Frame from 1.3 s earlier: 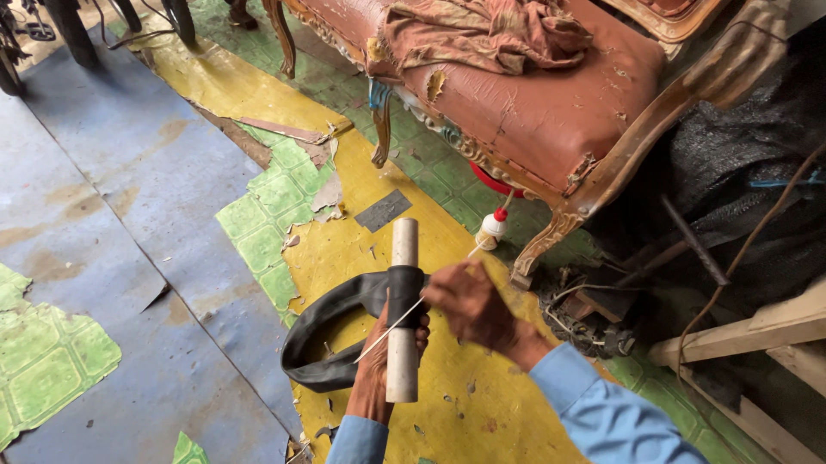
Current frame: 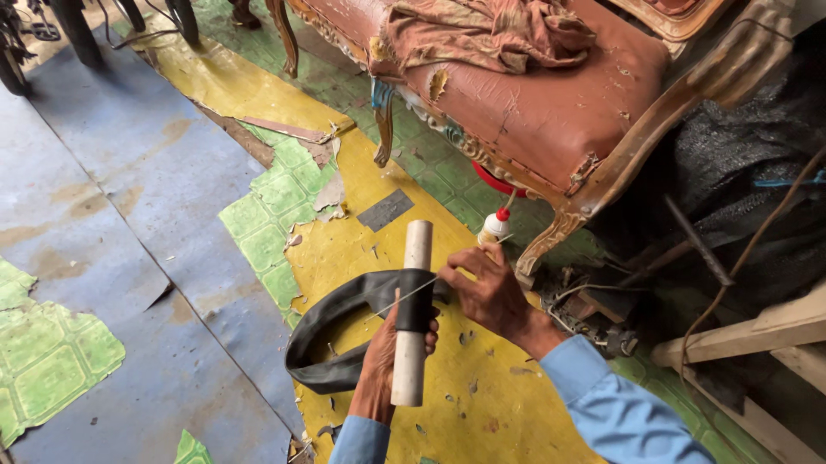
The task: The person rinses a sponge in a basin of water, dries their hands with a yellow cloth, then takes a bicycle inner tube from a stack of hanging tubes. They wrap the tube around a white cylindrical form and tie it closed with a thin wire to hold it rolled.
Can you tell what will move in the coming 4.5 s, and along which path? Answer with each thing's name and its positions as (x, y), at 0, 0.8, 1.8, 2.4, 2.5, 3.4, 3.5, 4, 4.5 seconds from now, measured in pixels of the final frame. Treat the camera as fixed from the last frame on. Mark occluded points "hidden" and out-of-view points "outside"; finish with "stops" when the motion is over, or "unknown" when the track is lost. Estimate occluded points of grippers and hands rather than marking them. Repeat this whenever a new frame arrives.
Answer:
thin metal wire: (436, 280) (429, 296) (439, 284) (432, 282) (426, 298) (419, 297) (430, 290) (420, 304) (427, 292)

